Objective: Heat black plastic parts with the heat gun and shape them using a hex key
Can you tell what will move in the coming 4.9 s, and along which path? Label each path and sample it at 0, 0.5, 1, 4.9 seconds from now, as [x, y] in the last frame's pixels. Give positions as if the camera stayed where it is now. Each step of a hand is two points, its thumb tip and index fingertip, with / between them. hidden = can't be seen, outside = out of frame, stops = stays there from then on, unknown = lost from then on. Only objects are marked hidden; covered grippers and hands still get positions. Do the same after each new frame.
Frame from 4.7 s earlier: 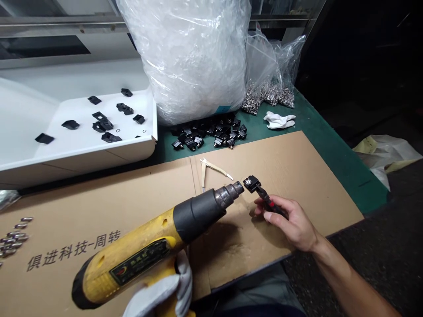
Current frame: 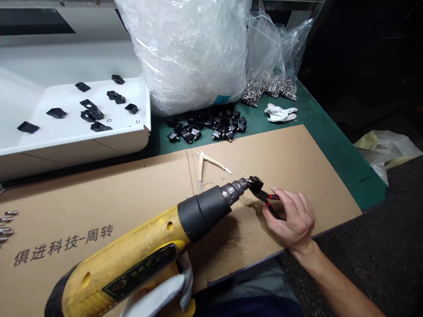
red and black pliers: [268, 200] [269, 200] [268, 199] [292, 217]
black plastic part: [255, 184] [255, 184] [256, 183] [273, 213]
small metal insert: [249, 182] [249, 182] [250, 181] [271, 211]
right hand: [264, 203]/[273, 189] [264, 203]/[273, 190] [264, 203]/[273, 189] [307, 230]/[284, 235]

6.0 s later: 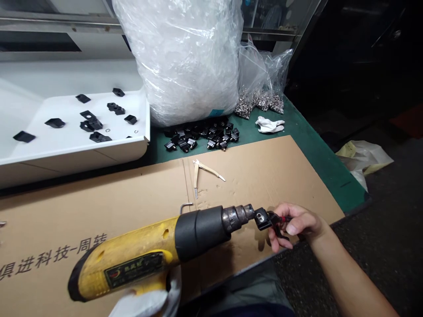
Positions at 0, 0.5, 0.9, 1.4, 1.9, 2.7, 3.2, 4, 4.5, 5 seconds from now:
yellow heat gun: hidden [245, 193] [276, 174] [271, 176] stops
red and black pliers: [279, 223] [275, 230] [271, 236] [266, 244] [221, 242] [216, 251] [217, 260] [226, 268] [223, 279] [213, 285]
black plastic part: [262, 218] [255, 217] [250, 216] [242, 215] [200, 221] [197, 235] [198, 244] [209, 247] [211, 251] [203, 251]
metal hex key: [182, 210] [182, 210] [182, 210] [182, 210] [160, 228] [152, 269] [161, 276] [175, 276] [180, 273] [175, 274]
small metal insert: [260, 217] [252, 216] [246, 215] [237, 214] [194, 221] [191, 235] [187, 250] [196, 256] [198, 257] [191, 256]

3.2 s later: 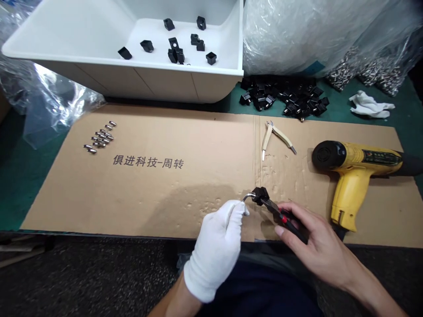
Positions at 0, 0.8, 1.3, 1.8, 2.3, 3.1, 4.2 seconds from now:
red and black pliers: [280, 216] [289, 226] [285, 232] [279, 233] [288, 225] [281, 218] [248, 128]
black plastic part: [260, 195] [271, 202] [272, 206] [269, 203] [270, 200] [259, 203] [221, 106]
metal hex key: [238, 205] [257, 210] [257, 210] [255, 208] [257, 203] [245, 199] [157, 174]
small metal insert: [254, 195] [263, 203] [264, 205] [261, 202] [263, 198] [253, 198] [177, 172]
left hand: [240, 207]/[248, 219] [254, 215]/[256, 238] [255, 214]/[263, 235] [254, 212]/[267, 239] [256, 210]/[264, 222] [246, 200]/[231, 201] [160, 179]/[172, 198]
right hand: [279, 227]/[276, 214] [288, 240]/[286, 241] [280, 250]/[276, 251] [269, 250]/[269, 252] [289, 241]/[290, 242] [290, 232]/[293, 229] [251, 140]/[251, 144]

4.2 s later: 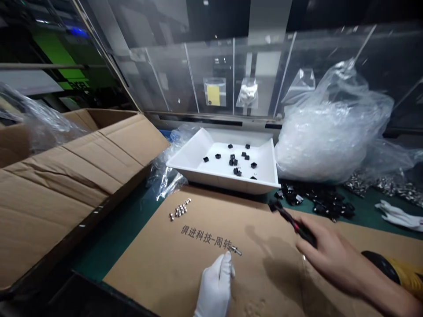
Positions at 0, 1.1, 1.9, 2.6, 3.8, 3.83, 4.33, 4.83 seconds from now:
red and black pliers: [295, 225] [281, 264] [287, 270] [329, 267] [318, 193] [318, 193] [322, 198] [331, 265]
metal hex key: [229, 250] hidden hidden [275, 239] [272, 241] [273, 241] [275, 241] [290, 252]
small metal insert: [237, 251] [171, 220] hidden hidden hidden hidden hidden hidden
black plastic part: hidden hidden hidden hidden hidden hidden [309, 195] [318, 225]
left hand: [226, 255]/[228, 279] [177, 227]/[171, 232] [163, 233]/[167, 229] [267, 246]/[264, 245] [264, 245]/[264, 248] [264, 244]/[264, 247] [266, 244]/[265, 244] [291, 247]/[330, 296]
right hand: [300, 237]/[299, 239] [286, 279]/[284, 257] [289, 282]/[286, 257] [331, 275]/[319, 267] [320, 202]/[318, 196] [320, 202]/[318, 197] [319, 205]/[318, 200] [345, 262]/[312, 269]

